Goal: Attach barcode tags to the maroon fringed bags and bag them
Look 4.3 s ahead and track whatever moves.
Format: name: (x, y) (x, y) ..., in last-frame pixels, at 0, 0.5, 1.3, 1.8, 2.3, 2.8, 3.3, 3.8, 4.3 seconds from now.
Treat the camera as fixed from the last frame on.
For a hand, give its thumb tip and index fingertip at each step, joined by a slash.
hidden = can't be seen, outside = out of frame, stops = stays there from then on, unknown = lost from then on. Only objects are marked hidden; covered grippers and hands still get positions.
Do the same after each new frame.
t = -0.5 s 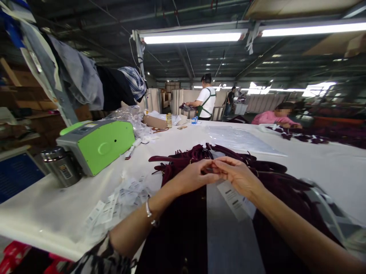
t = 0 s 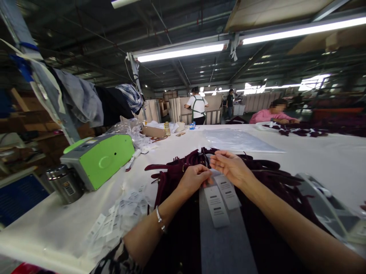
white barcode tag with loop: (216, 207) (214, 212) (220, 201) (222, 197) (223, 197) (223, 197) (205, 193) (204, 186) (199, 192)
white barcode tag with loop: (228, 193) (228, 199) (232, 200) (223, 177) (224, 177) (229, 190) (229, 192) (228, 198) (226, 192)
left hand: (212, 175)/(212, 175) (208, 176)/(211, 181) (179, 171)/(184, 168) (180, 171)/(186, 168) (181, 171)/(184, 171) (179, 173)/(180, 172) (175, 170)/(174, 174) (184, 170)/(180, 170) (190, 176)/(192, 178)
right hand: (213, 155)/(215, 155) (200, 160)/(200, 163) (202, 174)/(204, 179) (192, 172)/(192, 176) (191, 171)/(192, 175) (195, 171)/(196, 174) (192, 176)/(191, 175) (193, 174)/(193, 172) (194, 171)/(191, 175)

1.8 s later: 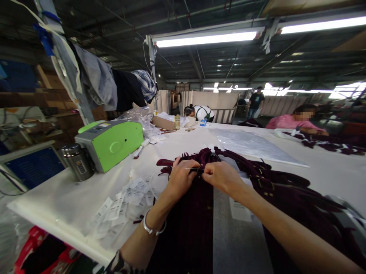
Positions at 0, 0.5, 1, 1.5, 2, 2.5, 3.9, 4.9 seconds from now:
white barcode tag with loop: (239, 207) (239, 207) (239, 207) (220, 199) (220, 192) (213, 196) (219, 201) (205, 197)
white barcode tag with loop: (247, 186) (248, 186) (254, 203) (256, 208) (255, 215) (250, 206) (248, 190) hidden
left hand: (195, 171)/(202, 169) (195, 170)/(198, 170) (193, 172)/(193, 171) (190, 169)/(188, 173) (203, 172)/(198, 170) (208, 179)/(209, 181) (203, 180)/(204, 183) (239, 214)/(238, 230)
right hand: (208, 174)/(207, 178) (207, 173)/(207, 177) (213, 174)/(212, 177) (210, 179)/(208, 177) (213, 178)/(210, 174) (211, 174)/(208, 177) (207, 178)/(208, 183) (289, 208)/(286, 227)

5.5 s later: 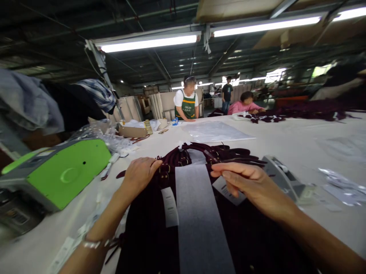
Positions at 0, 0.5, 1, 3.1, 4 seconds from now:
white barcode tag with loop: (230, 190) hidden hidden (201, 182) (202, 169)
maroon fringed bag with white paper strip: (200, 221) (196, 203) (198, 202) (178, 211) (178, 211)
left hand: (162, 162)/(159, 167) (171, 162)/(161, 168) (197, 238)/(190, 240) (165, 177)/(161, 177) (165, 173)/(172, 167)
right hand: (223, 171)/(214, 168) (221, 150)/(221, 142) (188, 118)/(174, 107) (186, 218)/(182, 225) (173, 170)/(176, 174)

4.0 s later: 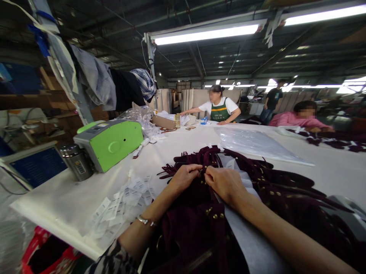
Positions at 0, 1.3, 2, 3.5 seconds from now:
white barcode tag with loop: (246, 184) (223, 177) (203, 181) (197, 185)
left hand: (198, 173)/(205, 169) (197, 161)/(195, 164) (198, 165)/(196, 169) (197, 166)/(198, 170)
right hand: (209, 173)/(210, 178) (204, 159)/(206, 159) (202, 169)/(201, 167) (198, 165)/(199, 167)

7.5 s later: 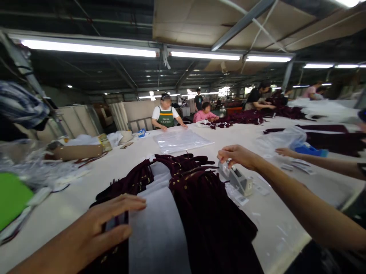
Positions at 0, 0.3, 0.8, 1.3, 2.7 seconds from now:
maroon fringed bag with white paper strip: (160, 236) (160, 236) (160, 236) (160, 236) (169, 232)
small rounded white hang tag: (224, 169) (154, 222) outside outside (184, 216)
right hand: (216, 153)/(220, 160) (159, 171)/(164, 182) (123, 195)/(134, 190) (103, 202)/(114, 203) (163, 184)/(170, 178)

